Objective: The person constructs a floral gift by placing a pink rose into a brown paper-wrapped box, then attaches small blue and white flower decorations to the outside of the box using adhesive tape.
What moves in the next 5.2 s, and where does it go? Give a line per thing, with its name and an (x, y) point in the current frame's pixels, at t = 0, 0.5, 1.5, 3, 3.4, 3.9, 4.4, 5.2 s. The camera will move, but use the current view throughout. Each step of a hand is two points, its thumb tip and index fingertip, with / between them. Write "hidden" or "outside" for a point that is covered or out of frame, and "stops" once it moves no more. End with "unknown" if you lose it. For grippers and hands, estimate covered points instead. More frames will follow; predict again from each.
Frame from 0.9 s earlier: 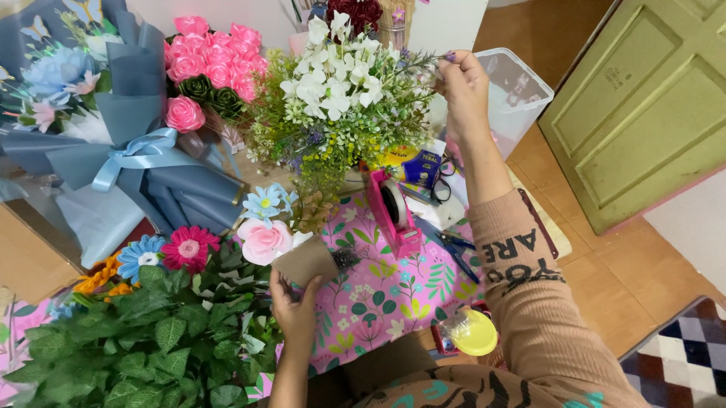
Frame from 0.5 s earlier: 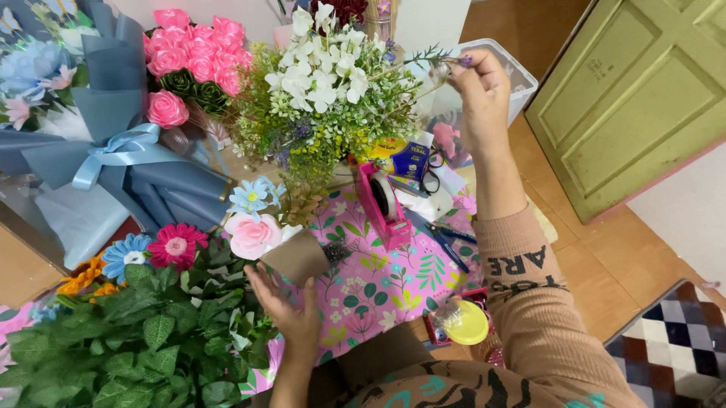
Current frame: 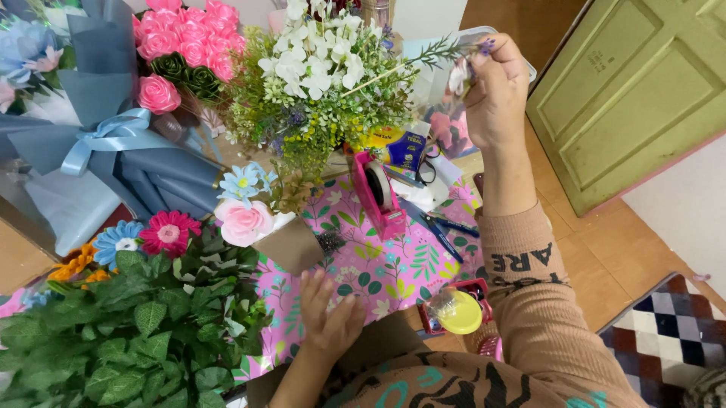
purple lavender sprig: (445, 51) (389, 191) (332, 245) (306, 257) (300, 241) (293, 238) (290, 224) (281, 223)
left hand: (361, 300)/(352, 295) (382, 238)/(367, 213) (327, 274)/(344, 258) (255, 230)/(251, 228) (249, 229)/(248, 241) (247, 232)/(246, 242) (250, 230)/(246, 239) (254, 229)/(247, 237)
right hand: (471, 55)/(475, 54) (397, 189)/(387, 178) (344, 290)/(335, 283) (258, 246)/(255, 238) (253, 240)/(253, 234) (254, 234)/(254, 230) (256, 230)/(264, 230) (253, 230)/(261, 229)

